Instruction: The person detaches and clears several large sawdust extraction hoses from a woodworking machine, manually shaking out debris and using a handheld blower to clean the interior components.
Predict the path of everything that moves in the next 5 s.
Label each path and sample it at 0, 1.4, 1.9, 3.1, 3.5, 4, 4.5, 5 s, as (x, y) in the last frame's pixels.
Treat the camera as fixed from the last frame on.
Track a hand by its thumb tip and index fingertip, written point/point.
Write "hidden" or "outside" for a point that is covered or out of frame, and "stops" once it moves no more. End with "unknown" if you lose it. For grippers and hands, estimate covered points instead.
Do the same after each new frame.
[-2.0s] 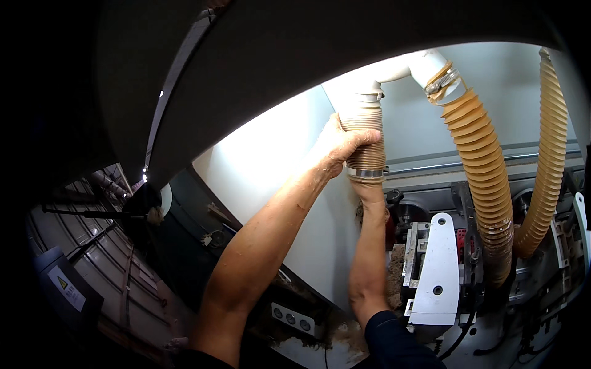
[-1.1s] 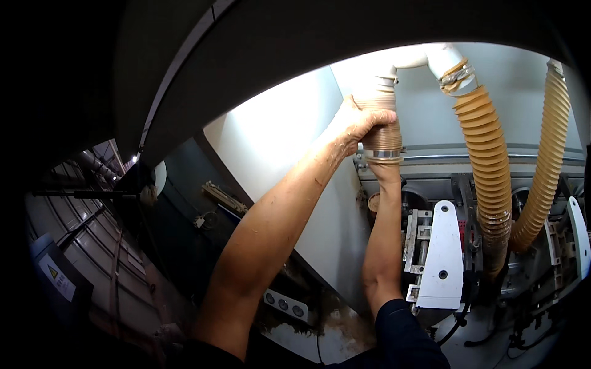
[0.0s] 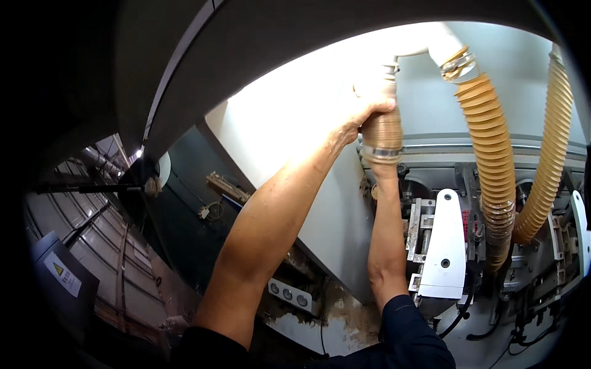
yellow corrugated extraction hose: (381, 122) (381, 114) (381, 115) (376, 114) (379, 115) (384, 161) (397, 174) (383, 162)
left hand: (397, 106)/(378, 85) (392, 103)/(375, 90) (393, 104)/(372, 89) (392, 104)/(373, 86) (395, 102)/(377, 85) (402, 112)/(386, 97) (396, 150)/(390, 139) (379, 139)/(374, 130)
right hand: (364, 127)/(378, 105) (362, 123)/(370, 106) (361, 125)/(368, 106) (360, 119)/(369, 97) (365, 131)/(367, 116) (376, 222)/(375, 208) (371, 225)/(378, 211) (362, 268)/(366, 250)

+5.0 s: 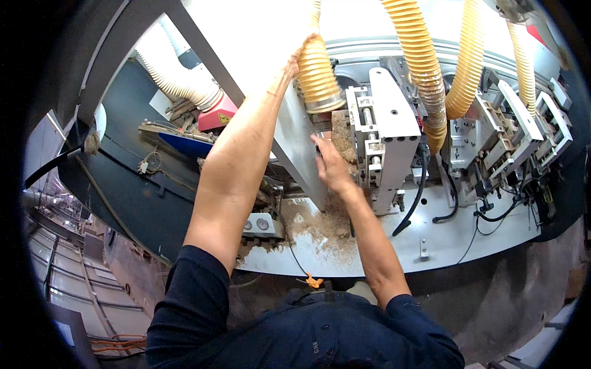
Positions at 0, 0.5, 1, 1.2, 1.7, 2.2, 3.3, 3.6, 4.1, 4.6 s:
yellow corrugated extraction hose: (316, 66) (332, 73) (332, 33) (324, 22) (325, 28) (327, 89) (334, 56) stops
left hand: (316, 36)/(308, 34) (322, 29)/(322, 38) (334, 2)/(346, 20) outside/(344, 15) outside/(345, 9) (342, 106)/(339, 95) (306, 258)/(305, 253) (296, 269)/(295, 266) (301, 266)/(300, 263) (303, 278)/(302, 278)
right hand: (319, 156)/(318, 138) (349, 137)/(354, 125) (377, 57)/(367, 54) (392, 45)/(373, 46) (375, 63)/(363, 63) (343, 160)/(348, 140) (327, 90)/(324, 89) (328, 89)/(329, 87) (322, 86)/(322, 83) (337, 104)/(337, 96)

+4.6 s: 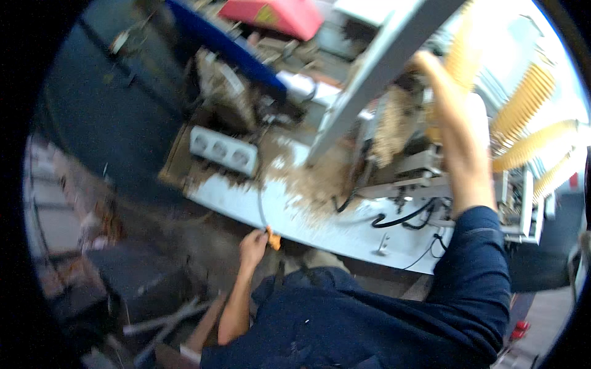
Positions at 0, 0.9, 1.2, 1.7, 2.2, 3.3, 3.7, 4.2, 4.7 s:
yellow corrugated extraction hose: (475, 62) (475, 62) (475, 62) (475, 62) (475, 62) (477, 78) (468, 81) (459, 75) hidden
left hand: (264, 236)/(261, 234) (256, 229)/(256, 230) (253, 228)/(254, 229) (245, 228)/(246, 230) (248, 244)/(249, 246) (295, 247)/(285, 229) (288, 240)/(286, 244) (280, 241)/(276, 234) (287, 254)/(288, 254)
right hand: (393, 74)/(396, 65) (390, 73)/(389, 68) (387, 61)/(394, 53) (395, 63)/(398, 58) (386, 73)/(388, 70) (444, 125)/(443, 107) (448, 120)/(443, 101) (455, 105)/(448, 84) (455, 236)/(459, 215)

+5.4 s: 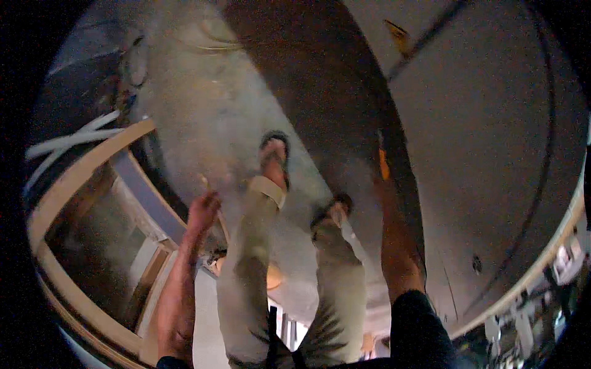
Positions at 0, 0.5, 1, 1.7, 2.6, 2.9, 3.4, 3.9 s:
orange air blow gun: (383, 162) (346, 344) hidden hidden hidden hidden hidden outside
left hand: (217, 200)/(216, 196) (312, 313)/(355, 305) unknown
right hand: (374, 180)/(376, 179) (378, 328)/(371, 324) unknown

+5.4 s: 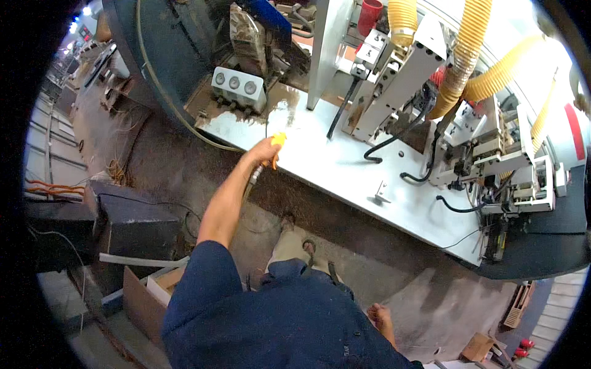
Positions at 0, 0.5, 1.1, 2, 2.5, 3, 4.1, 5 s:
yellow corrugated extraction hose: (402, 17) (402, 17) (402, 17) (402, 17) outside outside outside outside
orange air blow gun: (278, 142) (342, 37) (368, 0) (324, 61) (294, 130) (286, 135) (278, 148) (285, 144)
thin tan air supply hose: (180, 120) (151, 89) (267, 113) (279, 112) hidden hidden hidden hidden
left hand: (276, 139)/(274, 143) (337, 49)/(331, 42) (357, 1)/(355, 5) (322, 71)/(317, 62) (292, 137)/(287, 132) (285, 142)/(280, 139) (279, 154)/(272, 152) (288, 153)/(280, 143)
right hand: (374, 304)/(371, 306) (370, 228)/(370, 228) (355, 245)/(354, 246) (460, 70)/(459, 59) (400, 14)/(419, 0) (404, 10)/(414, 7) outside outside

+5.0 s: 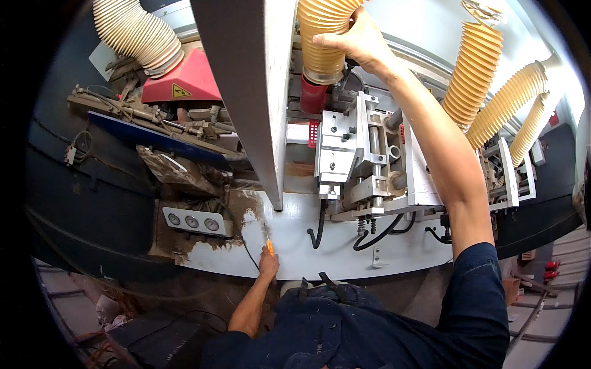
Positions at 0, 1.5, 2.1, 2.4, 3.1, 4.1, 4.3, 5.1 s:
yellow corrugated extraction hose: (323, 26) (381, 73) (380, 71) (377, 66) (355, 47) (325, 22) (323, 24) (332, 15)
left hand: (277, 255)/(264, 247) (331, 86)/(330, 85) (331, 88)/(330, 85) (335, 122)/(339, 127) (333, 130)/(336, 108) (336, 83)/(293, 70) (334, 82)/(292, 68) (334, 82)/(298, 72)
right hand: (323, 22)/outside (411, 103)/(388, 86) (406, 98)/(387, 83) (399, 84)/(385, 72) (345, 88)/(342, 75) (312, 56)/(326, 22) (304, 65)/(319, 30) (318, 65)/(341, 40)

